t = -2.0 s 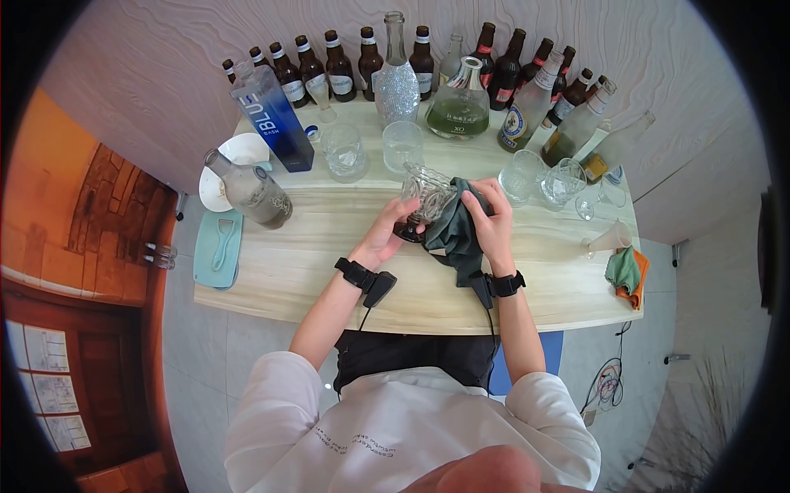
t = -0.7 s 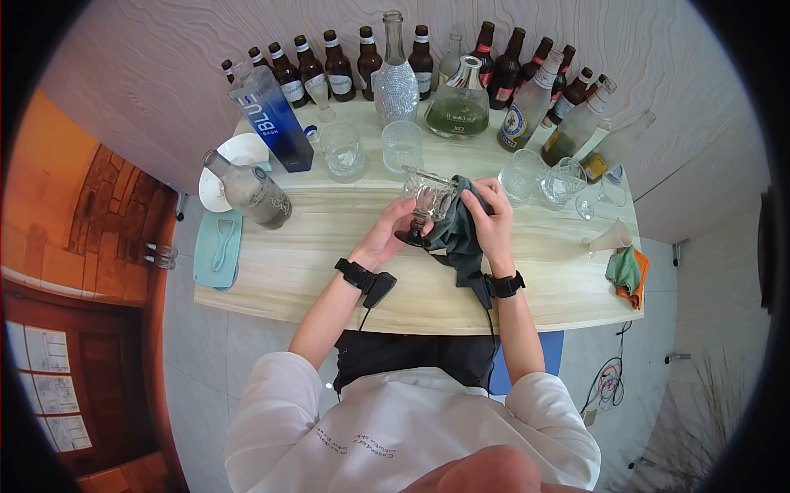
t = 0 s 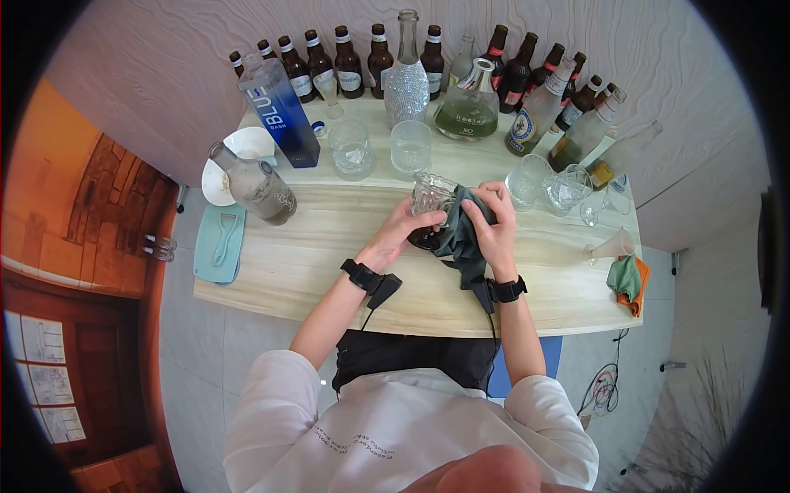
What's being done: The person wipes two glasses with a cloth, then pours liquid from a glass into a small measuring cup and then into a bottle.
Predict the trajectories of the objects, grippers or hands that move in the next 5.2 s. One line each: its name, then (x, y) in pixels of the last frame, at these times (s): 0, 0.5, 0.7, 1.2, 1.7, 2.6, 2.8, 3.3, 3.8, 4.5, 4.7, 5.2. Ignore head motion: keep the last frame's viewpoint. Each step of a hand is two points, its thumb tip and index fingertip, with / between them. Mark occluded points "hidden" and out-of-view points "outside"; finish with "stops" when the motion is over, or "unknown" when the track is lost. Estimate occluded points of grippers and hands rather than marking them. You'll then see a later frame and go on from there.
left hand: (438, 208)/(442, 201) (414, 190)/(432, 194) (426, 202)/(434, 201) (405, 189)/(429, 201) (403, 188)/(432, 196) (421, 197)/(435, 197) (419, 199)/(439, 198) (409, 183)/(432, 189) (407, 182)/(435, 196) (415, 189)/(432, 191) (429, 202)/(436, 197) (419, 188)/(439, 189)
right hand: (465, 203)/(471, 194) (447, 222)/(451, 212) (453, 215)/(459, 207) (446, 223)/(450, 213) (456, 210)/(461, 202) (454, 211)/(459, 204) (463, 202)/(468, 198) (448, 219)/(454, 211) (448, 217)/(453, 209) (446, 220)/(452, 211) (454, 212)/(460, 203) (449, 216)/(454, 208)

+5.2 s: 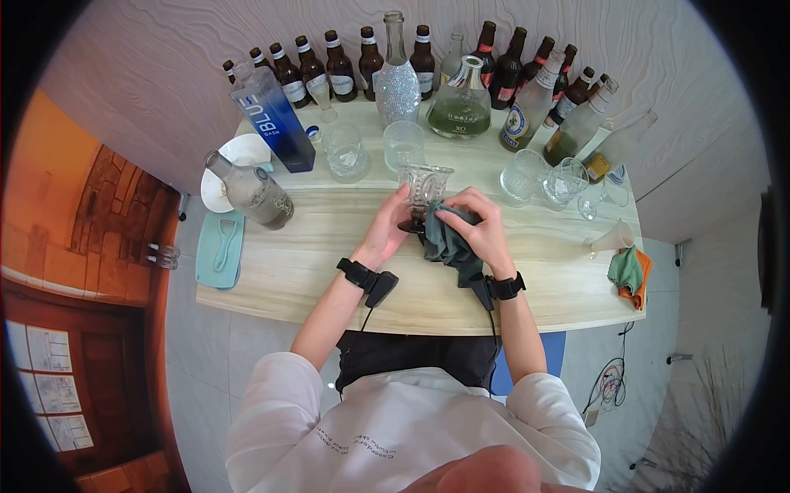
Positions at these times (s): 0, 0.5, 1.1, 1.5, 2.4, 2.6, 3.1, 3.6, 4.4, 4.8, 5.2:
footed glass with dark base: (423, 192) (423, 196) (460, 170) (464, 153) stops
dark gray-green cloth: (451, 240) (458, 230) (513, 237) (519, 233) (541, 231) (541, 232) (542, 232) (540, 230) (454, 231) (443, 235) (448, 230)
textured clear glass tumbler: (522, 175) (522, 175) (522, 175) (522, 175) (522, 175) (522, 175) (523, 166) (540, 165) (408, 190) (413, 197) (419, 200)
left hand: (411, 188)/(432, 188) (416, 201)/(426, 196) (472, 192)/(460, 153) (483, 172)/(460, 136) (485, 226)/(465, 188) (515, 205)/(489, 164) (536, 189)/(514, 151) (551, 190)/(536, 147) (406, 197)/(412, 164) (420, 211)/(418, 169) (413, 203)/(425, 176)
right hand: (442, 214)/(447, 206) (463, 195)/(469, 191) (527, 204)/(530, 201) (539, 203)/(540, 200) (582, 208)/(581, 207) (582, 208)/(581, 207) (580, 207)/(579, 207) (578, 206)/(577, 205) (445, 208)/(452, 200) (438, 212)/(446, 208) (446, 204)/(453, 199)

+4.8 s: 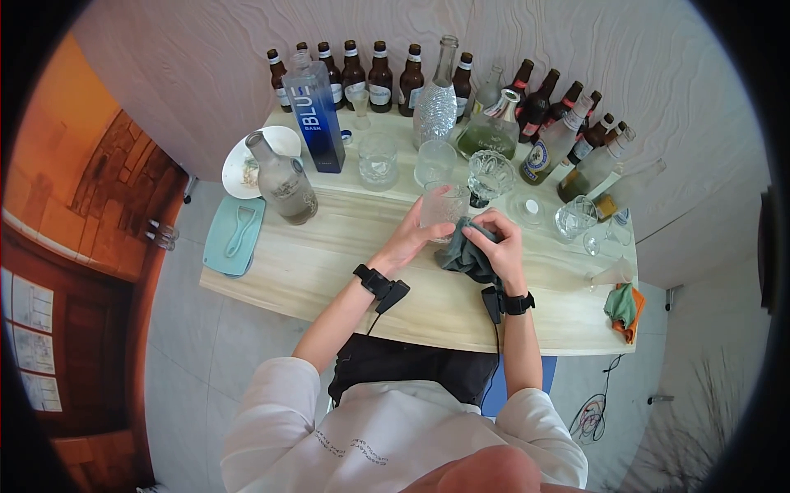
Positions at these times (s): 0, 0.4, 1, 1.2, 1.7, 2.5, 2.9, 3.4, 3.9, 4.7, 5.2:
left hand: (451, 226)/(449, 188) (446, 217)/(455, 195) (452, 225)/(460, 203) (447, 215)/(458, 198) (443, 220)/(445, 200) (444, 217)/(449, 205) (436, 205)/(445, 198) (442, 210)/(452, 204) (449, 223)/(451, 204) (451, 222)/(453, 202) (441, 215)/(450, 209)
right hand: (465, 230)/(472, 227) (472, 223)/(479, 220) (481, 216)/(486, 213) (480, 216)/(484, 213) (469, 224)/(475, 221) (463, 228)/(473, 224) (459, 233)/(470, 228) (474, 221)/(484, 219) (473, 220)/(482, 218) (478, 217)/(486, 216) (456, 238)/(466, 231)

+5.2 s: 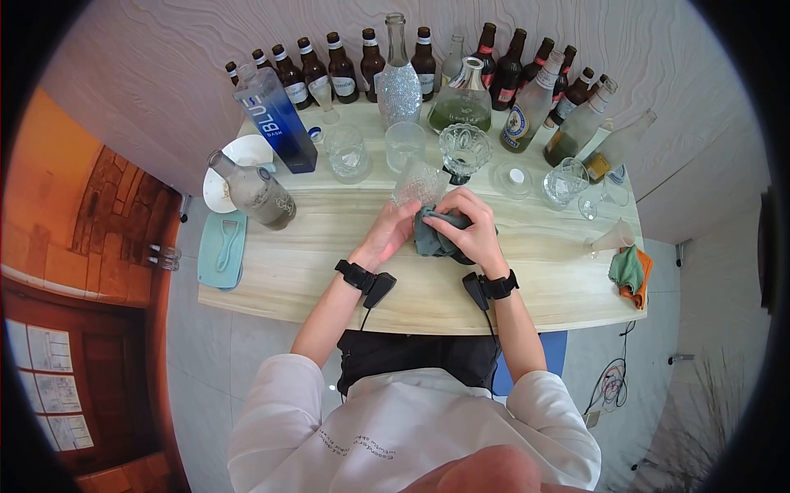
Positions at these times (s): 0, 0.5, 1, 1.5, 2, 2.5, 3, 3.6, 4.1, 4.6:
dark gray-green cloth: (438, 233) (449, 225) (444, 226) (439, 230) (453, 225) (441, 229) (448, 234) (439, 231) (452, 226) (451, 227)
left hand: (413, 199)/(426, 191) (426, 206)/(431, 186) (421, 204)/(426, 186) (405, 193)/(423, 182) (415, 198)/(429, 185) (388, 182)/(424, 179) (408, 197)/(433, 186) (405, 190)/(424, 180) (413, 194)/(430, 185) (418, 203)/(429, 188)
right hand: (431, 221)/(441, 212) (453, 196)/(464, 194) (446, 200)/(456, 197) (434, 213)/(443, 205) (454, 192)/(463, 190) (439, 203)/(449, 196) (452, 196)/(460, 191) (439, 209)/(446, 201) (453, 198)/(460, 192) (449, 199)/(458, 192)

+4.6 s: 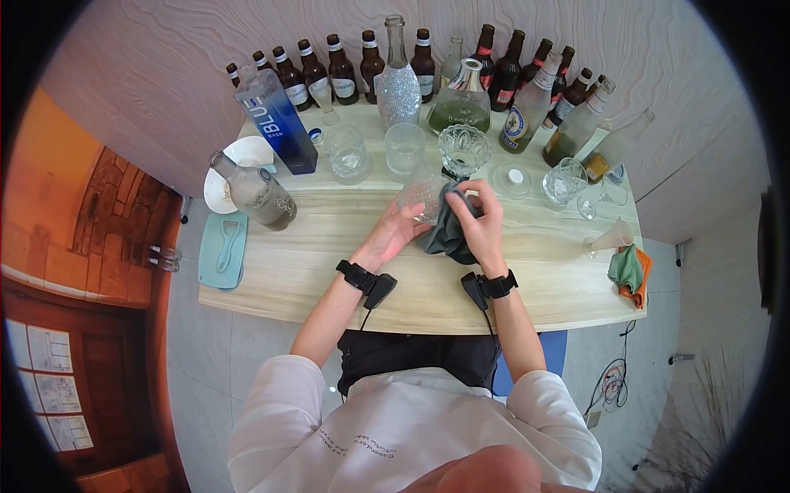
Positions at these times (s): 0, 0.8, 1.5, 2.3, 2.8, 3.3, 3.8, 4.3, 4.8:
left hand: (417, 203)/(429, 188) (411, 196)/(425, 183) (410, 196)/(424, 184) (419, 201)/(431, 187) (418, 205)/(425, 183) (415, 199)/(418, 178) (418, 202)/(425, 182) (420, 204)/(427, 186) (407, 190)/(417, 177)
right hand: (449, 199)/(457, 192) (448, 200)/(456, 195) (437, 206)/(447, 202) (456, 191)/(462, 190) (444, 201)/(454, 198) (432, 211)/(444, 207) (452, 196)/(459, 195) (450, 196)/(459, 195) (432, 209)/(445, 205)

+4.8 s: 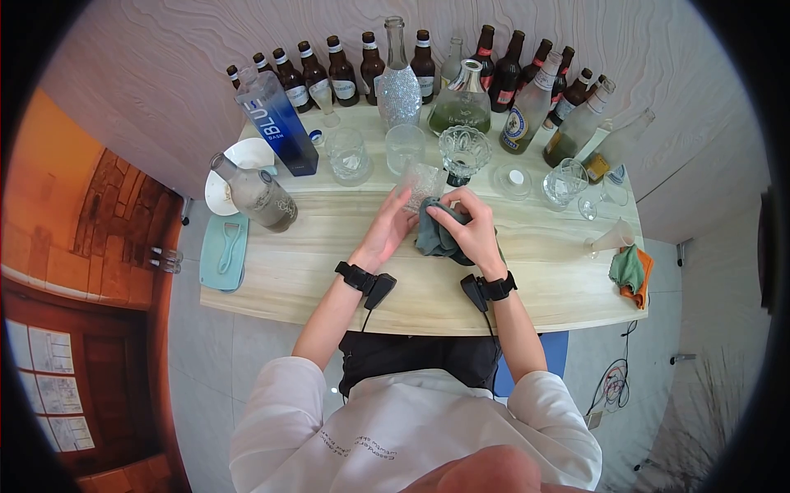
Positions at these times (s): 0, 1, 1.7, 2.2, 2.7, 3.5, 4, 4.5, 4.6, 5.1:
left hand: (407, 192)/(417, 178) (415, 198)/(421, 182) (404, 191)/(423, 184) (415, 200)/(432, 191) (412, 199)/(426, 191) (407, 195)/(422, 186) (404, 190)/(425, 186) (408, 190)/(431, 184) stops
right hand: (433, 211)/(445, 207) (433, 212)/(446, 208) (430, 217)/(442, 211) (452, 196)/(462, 195) (434, 213)/(447, 207) (437, 210)/(448, 203) (435, 211)/(445, 206) (450, 197)/(459, 195) (437, 210)/(448, 206) (461, 188)/(468, 186)

